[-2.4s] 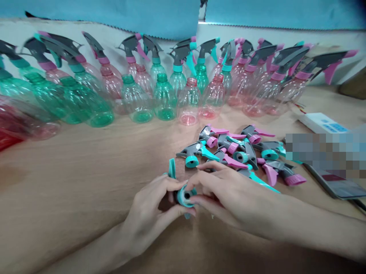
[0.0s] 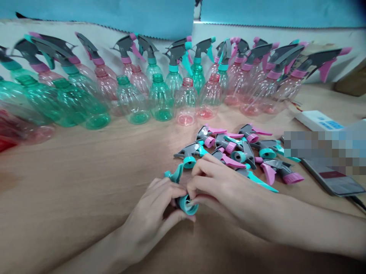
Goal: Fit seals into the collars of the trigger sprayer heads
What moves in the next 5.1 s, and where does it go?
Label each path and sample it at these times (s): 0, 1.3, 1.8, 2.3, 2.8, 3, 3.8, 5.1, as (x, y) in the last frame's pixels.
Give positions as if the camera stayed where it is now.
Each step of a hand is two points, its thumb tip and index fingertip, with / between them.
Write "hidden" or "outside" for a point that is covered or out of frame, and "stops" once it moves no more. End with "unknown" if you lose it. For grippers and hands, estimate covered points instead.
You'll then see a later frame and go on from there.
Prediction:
grey and teal trigger sprayer head: (182, 196) (175, 186) (175, 187) (176, 186) (177, 188) (177, 188) (179, 191) (175, 183)
left hand: (192, 213)/(186, 207) (187, 203)/(180, 187) (188, 202)/(180, 187) (188, 202)/(182, 187) (189, 204)/(182, 192) (189, 202)/(181, 194) (193, 207)/(183, 201) (186, 197)/(181, 179)
right hand: (200, 193)/(194, 207) (193, 192)/(188, 198) (193, 190)/(187, 195) (193, 189)/(186, 193) (194, 193)/(185, 190) (194, 197)/(183, 194) (191, 194)/(189, 198) (189, 196)/(187, 196)

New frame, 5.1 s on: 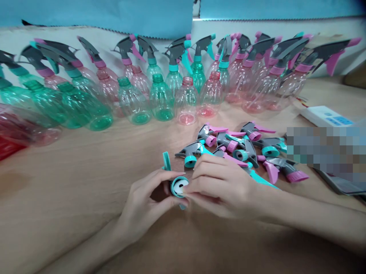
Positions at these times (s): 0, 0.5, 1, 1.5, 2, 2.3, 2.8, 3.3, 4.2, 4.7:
grey and teal trigger sprayer head: (176, 183) (176, 185) (176, 184) (176, 185) (176, 185) (177, 188) (177, 187) (175, 184) (97, 176) (86, 173)
grey and teal trigger sprayer head: (193, 151) (193, 151) (193, 151) (193, 151) (193, 151) (193, 151) (193, 151) (193, 151) (186, 163) (170, 179)
left hand: (187, 196)/(182, 178) (188, 198)/(183, 182) (190, 198)/(183, 181) (187, 196)/(183, 186) (187, 197)/(184, 184) (190, 202)/(186, 192) (190, 202)/(186, 187) (184, 198)/(185, 184) (85, 193)/(98, 174) (103, 219)/(110, 199)
right hand: (189, 195)/(188, 195) (193, 189)/(190, 191) (190, 189)/(191, 189) (190, 192)/(184, 187) (193, 190)/(187, 186) (192, 198)/(185, 197) (195, 191)/(197, 195) (194, 192)/(189, 195) (195, 169)/(177, 177) (179, 186)/(160, 191)

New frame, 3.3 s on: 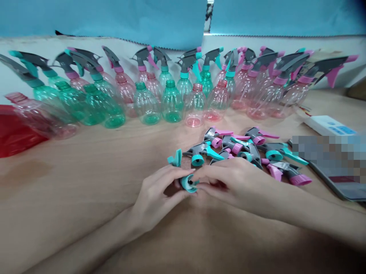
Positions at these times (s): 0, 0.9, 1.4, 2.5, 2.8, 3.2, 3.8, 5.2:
grey and teal trigger sprayer head: (184, 178) (112, 168) (102, 165) stops
grey and teal trigger sprayer head: (199, 151) (193, 160) (179, 173) (180, 178) (182, 177) (181, 178) (180, 183) (181, 184)
left hand: (192, 191)/(193, 177) (102, 181)/(114, 165) (119, 203)/(126, 186) (188, 185)/(186, 170) (189, 185)/(186, 169) (193, 189)/(186, 166) (192, 189)/(189, 172) (190, 187)/(184, 181)
right hand: (201, 185)/(197, 188) (202, 166)/(184, 173) (187, 180)/(169, 184) (183, 180)/(188, 173) (188, 180)/(190, 172) (195, 174)/(203, 175) (192, 177)/(201, 177) (202, 182)/(203, 183)

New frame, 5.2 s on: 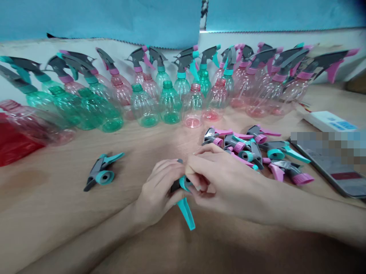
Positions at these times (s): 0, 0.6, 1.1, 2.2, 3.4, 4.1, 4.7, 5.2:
left hand: (192, 193)/(186, 186) (191, 189)/(189, 174) (189, 182)/(185, 176) (195, 187)/(191, 171) (201, 195)/(191, 173) (199, 193)/(190, 172) (200, 193)/(190, 177) (201, 198)/(193, 175)
right hand: (204, 187)/(206, 189) (194, 185)/(203, 179) (197, 184)/(197, 181) (204, 175)/(206, 177) (200, 175)/(193, 176) (201, 183)/(206, 184) (196, 182)/(192, 177) (200, 185)/(198, 178)

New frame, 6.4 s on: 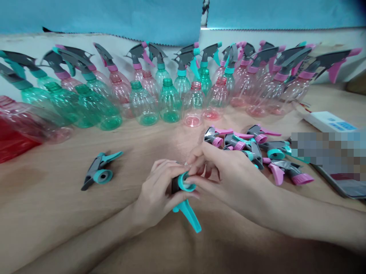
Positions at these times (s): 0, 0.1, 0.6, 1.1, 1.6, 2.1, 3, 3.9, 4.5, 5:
grey and teal trigger sprayer head: (183, 190) (182, 187) (164, 183) (96, 225) (90, 188) stops
grey and pink trigger sprayer head: hidden hidden (221, 164) (221, 164) (221, 164) (224, 160) (188, 185) (188, 201) (192, 203) (191, 205)
white ring seal: hidden hidden hidden hidden hidden hidden (187, 178) (187, 200) (189, 203) (190, 206)
left hand: (202, 197)/(195, 175) (202, 195)/(192, 172) (177, 178)/(172, 164) (113, 219)/(124, 204) (125, 198)/(133, 177) (219, 172)/(232, 170) (189, 191)/(188, 176) (191, 207)/(190, 194) (186, 206)/(191, 196) (184, 206)/(195, 199)
right hand: (195, 178)/(194, 171) (197, 177)/(194, 172) (208, 176)/(204, 170) (189, 189)/(192, 184) (214, 166)/(215, 162) (253, 171)/(249, 165) (234, 166)/(229, 159) (201, 201)/(207, 212) (203, 205)/(211, 212) (204, 210)/(213, 212)

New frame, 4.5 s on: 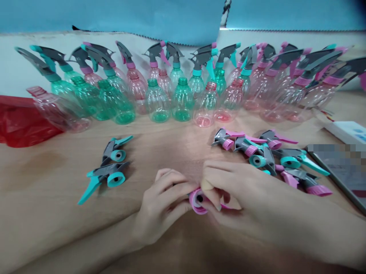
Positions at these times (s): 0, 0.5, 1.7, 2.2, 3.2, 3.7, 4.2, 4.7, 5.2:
grey and pink trigger sprayer head: (200, 200) (198, 202) (200, 200) (201, 206) (189, 182) (187, 181) (188, 183) (188, 183) (186, 181)
white ring seal: (199, 199) (199, 202) hidden hidden (201, 180) (202, 177) (195, 182) (194, 181) (192, 180)
left hand: (195, 202)/(200, 193) (193, 201)/(204, 196) (195, 205)/(194, 207) (197, 208)/(197, 208) (186, 184)/(192, 170) (185, 182)/(189, 168) (189, 187)/(191, 170) stops
right hand: (213, 202)/(223, 210) (214, 208)/(224, 210) (208, 209)/(206, 203) (219, 218)/(207, 215) (202, 177)/(213, 191) (208, 174)/(214, 192) (203, 182)/(211, 198) (207, 183)/(211, 191) (207, 181)/(202, 182)

